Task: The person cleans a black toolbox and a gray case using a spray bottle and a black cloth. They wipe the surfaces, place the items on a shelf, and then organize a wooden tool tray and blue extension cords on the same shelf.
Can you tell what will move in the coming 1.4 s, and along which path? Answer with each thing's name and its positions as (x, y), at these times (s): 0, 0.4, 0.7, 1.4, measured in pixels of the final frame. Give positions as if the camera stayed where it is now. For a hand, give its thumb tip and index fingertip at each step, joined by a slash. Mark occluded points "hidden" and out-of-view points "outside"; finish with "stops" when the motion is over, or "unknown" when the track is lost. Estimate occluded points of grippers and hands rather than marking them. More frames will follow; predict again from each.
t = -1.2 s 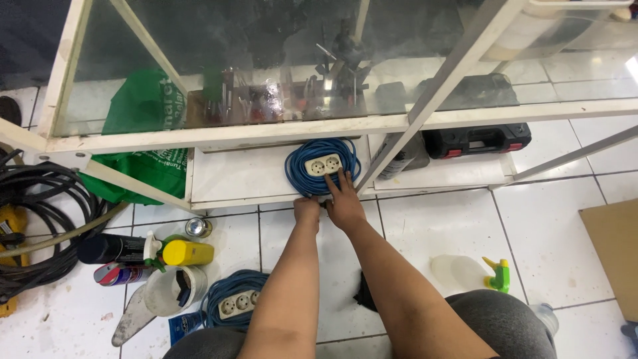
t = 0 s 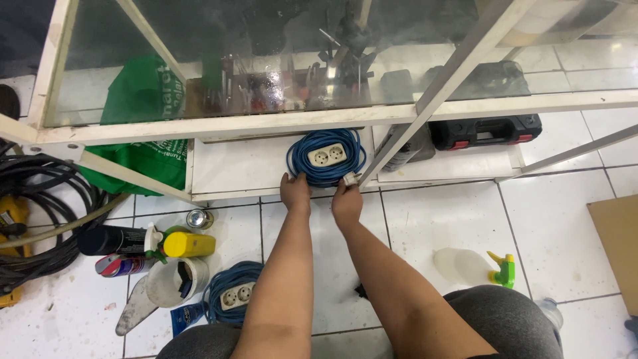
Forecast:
left hand: (303, 173)/(285, 174) (302, 165)/(282, 170) (306, 159)/(287, 171) (309, 165)/(296, 166)

